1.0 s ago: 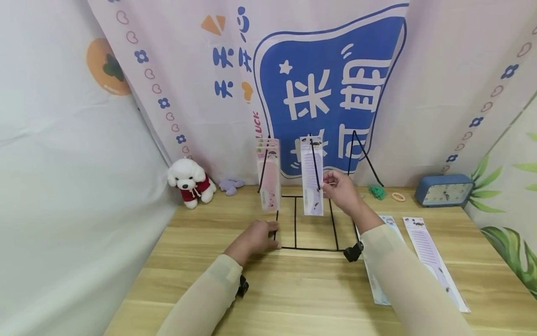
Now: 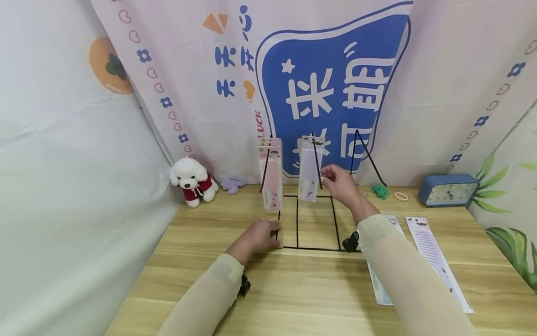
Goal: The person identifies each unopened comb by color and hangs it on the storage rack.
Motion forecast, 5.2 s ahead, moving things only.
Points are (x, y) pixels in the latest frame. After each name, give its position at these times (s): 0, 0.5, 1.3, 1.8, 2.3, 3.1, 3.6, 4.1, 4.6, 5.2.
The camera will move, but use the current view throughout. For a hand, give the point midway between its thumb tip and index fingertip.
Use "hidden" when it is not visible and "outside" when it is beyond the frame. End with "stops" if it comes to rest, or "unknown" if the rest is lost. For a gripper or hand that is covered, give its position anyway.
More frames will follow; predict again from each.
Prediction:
packaged purple comb: (436, 261) (436, 261) (432, 260) (437, 260) (440, 248) (444, 211) (384, 222) (325, 227) (322, 225) (317, 192)
right hand: (315, 175) (332, 188) (424, 243) (436, 254) (441, 233) (440, 217) (385, 228) (329, 230) (324, 227) (318, 188)

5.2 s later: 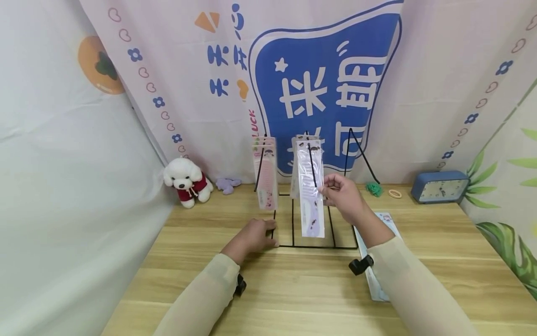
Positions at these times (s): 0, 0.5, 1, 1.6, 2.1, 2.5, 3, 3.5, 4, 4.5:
packaged purple comb: (311, 190) (309, 182) (307, 175) stops
packaged blue comb: (390, 229) (390, 229) (390, 229) (390, 229) (390, 229) (390, 229) (398, 254) (402, 252) (417, 212) (389, 219)
right hand: (313, 187) (311, 180) (310, 177) (310, 176) (313, 178) (344, 200) (391, 240) (395, 245) (411, 214) (382, 223)

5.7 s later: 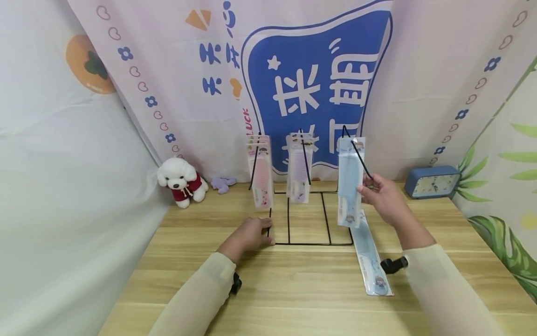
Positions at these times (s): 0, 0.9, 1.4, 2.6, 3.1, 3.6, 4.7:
packaged blue comb: (351, 182) (342, 162) stops
packaged blue comb: (368, 251) (368, 251) (368, 251) (368, 251) (379, 247) (380, 246) (369, 221)
right hand: (350, 184) (343, 170) (342, 168) (356, 244) (374, 250) (380, 242) (364, 230)

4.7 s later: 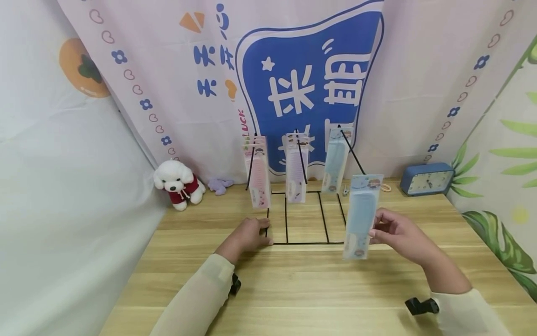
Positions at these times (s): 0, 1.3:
packaged blue comb: (362, 217) (342, 176)
right hand: (360, 228) (344, 185)

